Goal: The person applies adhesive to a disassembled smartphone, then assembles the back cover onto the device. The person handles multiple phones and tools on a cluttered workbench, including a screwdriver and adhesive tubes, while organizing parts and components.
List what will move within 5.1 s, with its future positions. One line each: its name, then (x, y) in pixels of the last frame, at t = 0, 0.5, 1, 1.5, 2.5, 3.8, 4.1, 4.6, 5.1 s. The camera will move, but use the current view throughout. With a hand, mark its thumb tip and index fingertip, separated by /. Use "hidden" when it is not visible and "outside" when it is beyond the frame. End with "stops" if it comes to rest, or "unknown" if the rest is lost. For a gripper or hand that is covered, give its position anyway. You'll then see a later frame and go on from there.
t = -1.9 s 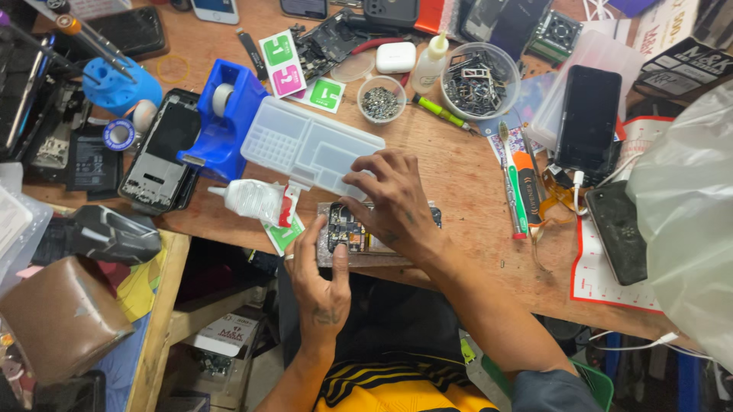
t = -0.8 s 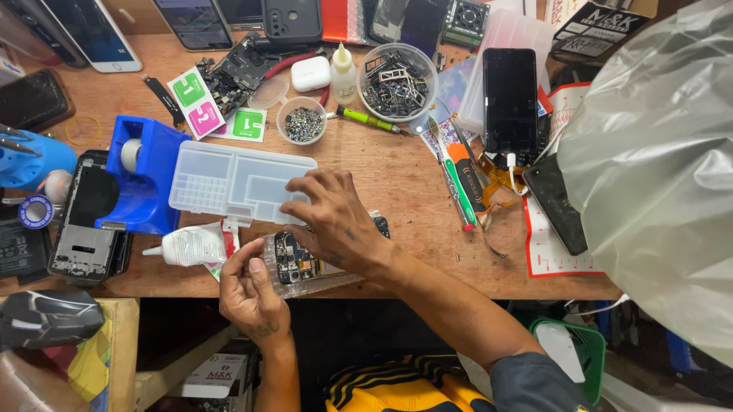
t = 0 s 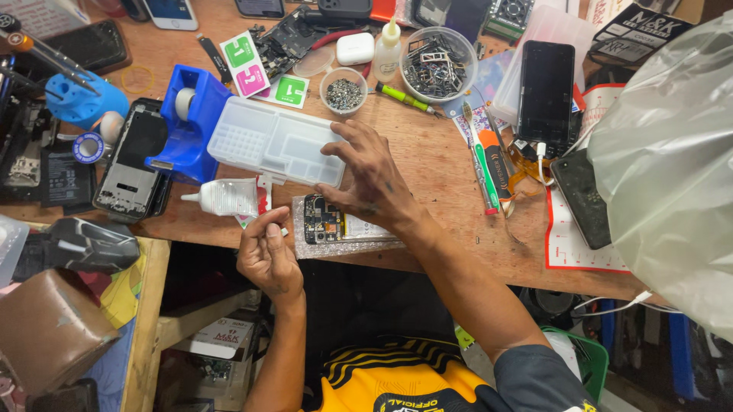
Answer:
clear plastic organizer box: (279, 143) (281, 143) (282, 150) (281, 154) (329, 155) (347, 162) stops
green and pink wipe packet: (245, 64) (245, 64) (245, 64) (245, 64) (245, 64) (251, 69) (287, 33) (295, 69) (296, 73)
right hand: (319, 189)/(326, 151) (330, 153)/(338, 126) (339, 144)/(344, 123) (338, 162)/(344, 138) (376, 197)/(371, 153) (268, 81)/(261, 80) (283, 29)/(278, 28) (307, 91)/(302, 88) (201, 190)/(167, 75)

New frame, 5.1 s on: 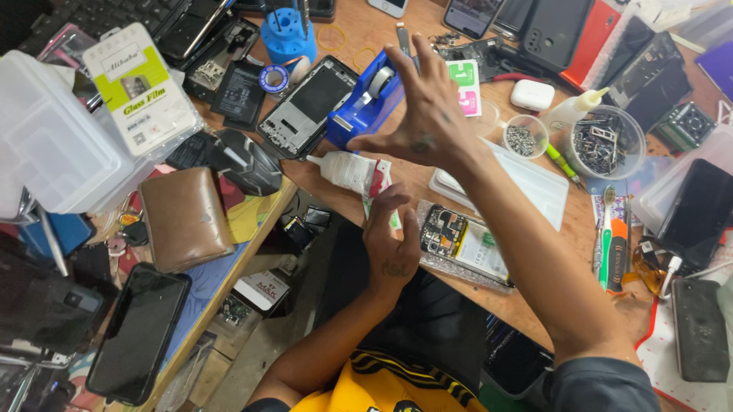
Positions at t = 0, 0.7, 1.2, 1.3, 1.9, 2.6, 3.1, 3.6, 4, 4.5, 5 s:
blue tape dispenser: (366, 103) (408, 88) stops
white and red adhesive tube: (350, 172) (350, 172) (341, 173) (333, 175) (349, 173) (329, 217) (225, 274) (225, 274) (225, 274) (313, 221) (375, 175)
black and silver phone frame: (308, 106) (308, 106) (308, 106) (308, 106) (308, 106) (308, 106) (305, 103) (297, 88) (315, 92) (324, 100) (324, 100)
left hand: (408, 211)/(406, 198) (406, 209)/(406, 196) (388, 239)/(391, 238) (376, 244)/(380, 239) (362, 233)/(363, 223) (363, 216)/(358, 203) (356, 218)/(351, 199) (352, 221)/(349, 203) (355, 219)/(350, 201) (356, 220)/(351, 203) (370, 216)/(365, 201)
right hand: (359, 151)/(391, 47) (426, 137)/(438, 31) (361, 192)/(364, 151) (349, 204)/(347, 159) (382, 149)/(380, 142) (375, 171)/(372, 157) (296, 165)/(287, 152) (296, 117)/(291, 114) (303, 143)/(295, 140) (324, 165)/(319, 155) (511, 248)/(544, 197)

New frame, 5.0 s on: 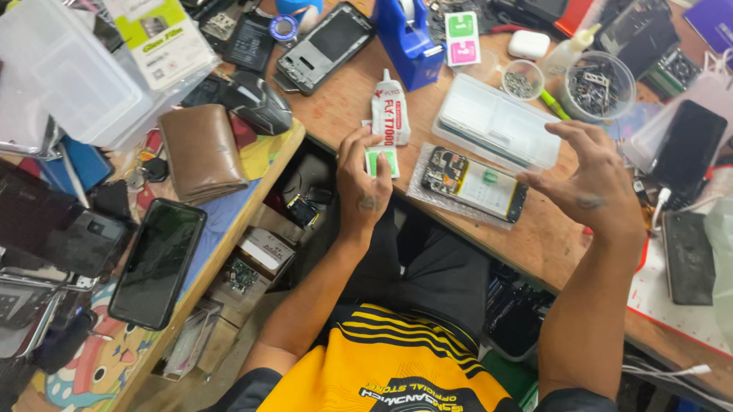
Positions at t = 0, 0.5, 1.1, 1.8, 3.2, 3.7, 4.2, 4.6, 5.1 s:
opened smartphone with exposed battery: (475, 184) (475, 184) (475, 184) (475, 184) (468, 203) (470, 203) (471, 206) (471, 205) (478, 200)
left hand: (382, 153)/(378, 139) (400, 142)/(398, 118) (399, 134)/(399, 123) (448, 146)/(449, 140) (437, 134)/(436, 129) (438, 176)/(444, 154) (451, 178)/(447, 159) (454, 176)/(448, 163) (459, 170)/(460, 153)
right hand: (520, 179)/(551, 125) (529, 173)/(549, 142) (547, 152)/(568, 134) (578, 116)/(585, 109) (511, 221)/(538, 191) (506, 234)/(532, 184) (503, 236)/(532, 184) (509, 224)/(531, 179) (526, 202)/(524, 192)

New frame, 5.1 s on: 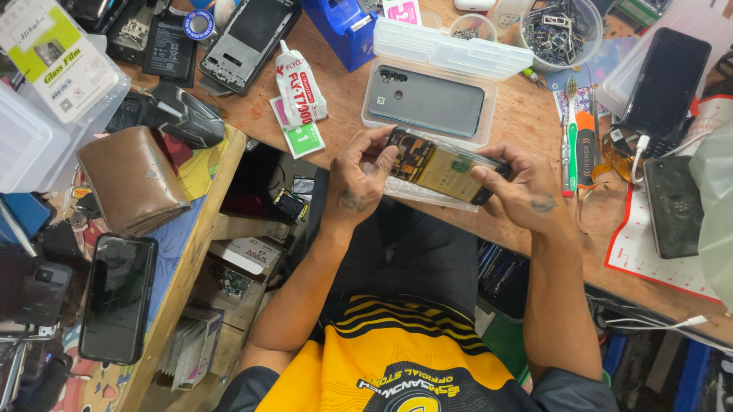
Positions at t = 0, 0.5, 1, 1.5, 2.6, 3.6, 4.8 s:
opened smartphone with exposed battery: (447, 167) (500, 119) (474, 130) (447, 145) (433, 151) (415, 157) (425, 167)
left hand: (396, 149)/(395, 129) (378, 150)/(390, 137) (431, 168)/(428, 147) (433, 162)/(432, 165) (412, 161)/(419, 159) (406, 172)/(410, 173) (361, 151)/(366, 141)
right hand: (476, 170)/(474, 158) (540, 141)/(539, 125) (514, 150)/(507, 134) (488, 164)/(483, 150) (482, 170)/(468, 155) (424, 201)/(454, 132) (442, 202)/(452, 139)

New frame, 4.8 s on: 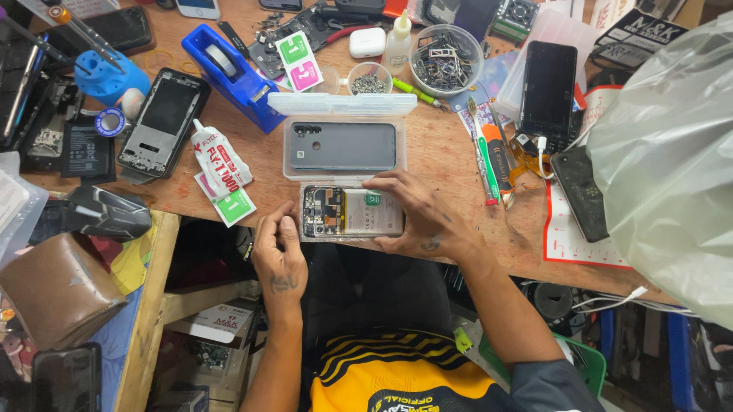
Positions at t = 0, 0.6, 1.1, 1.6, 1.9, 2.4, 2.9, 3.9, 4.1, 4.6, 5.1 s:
opened smartphone with exposed battery: (353, 213) (356, 212) (358, 213) (358, 209) (355, 205) (350, 211) (349, 208) (343, 206) (345, 207) (342, 210) (338, 210)
left hand: (285, 215)/(291, 202) (295, 214)/(302, 203) (299, 212)/(306, 201) (306, 210)/(297, 190) (303, 203)/(296, 182) (305, 209)/(299, 191) (309, 216)/(297, 194) (301, 217)/(286, 194) (305, 217)/(290, 195) (307, 233)/(278, 211) (318, 239)/(287, 220)
right hand: (376, 242)/(366, 184) (375, 239)/(363, 186) (379, 243)/(367, 191) (375, 240)/(372, 191) (374, 235)/(376, 189) (361, 232)/(372, 192) (365, 211)/(374, 185) (366, 211)/(371, 190) (365, 214)/(372, 193) (368, 214)/(375, 195) (361, 218)/(369, 194)

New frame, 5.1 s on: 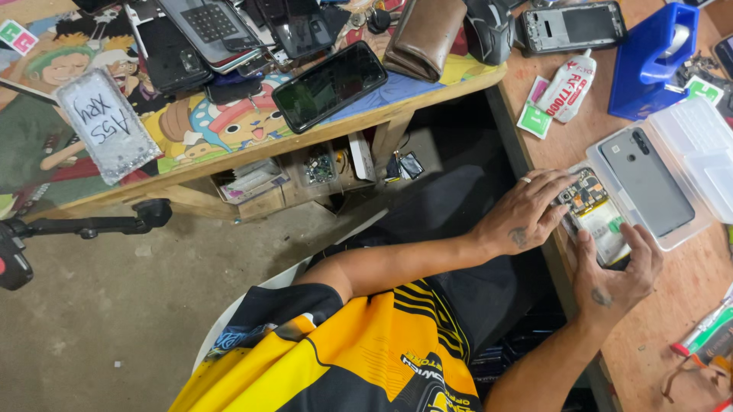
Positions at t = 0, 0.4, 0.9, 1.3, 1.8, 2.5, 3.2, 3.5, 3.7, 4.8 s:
opened smartphone with exposed battery: (596, 216) (598, 216) (598, 221) (604, 221) (605, 219) (607, 225) (646, 227) (645, 214) (636, 212) (646, 227)
left hand: (563, 210)/(572, 176) (559, 222)/(570, 189) (569, 210)/(578, 181) (574, 193)/(587, 168) (579, 193)/(592, 165) (581, 192)/(594, 165) (615, 215)/(626, 186) (629, 231)/(624, 227) (623, 220)/(615, 226) (656, 249)/(650, 221)
right hand: (584, 240)/(619, 238) (582, 239)/(622, 232) (590, 245)/(632, 233) (590, 243)/(633, 234) (577, 249)/(631, 230) (578, 253)/(643, 222) (605, 251)/(676, 232) (609, 237)/(682, 226) (594, 237)/(668, 221) (673, 261)/(666, 245)

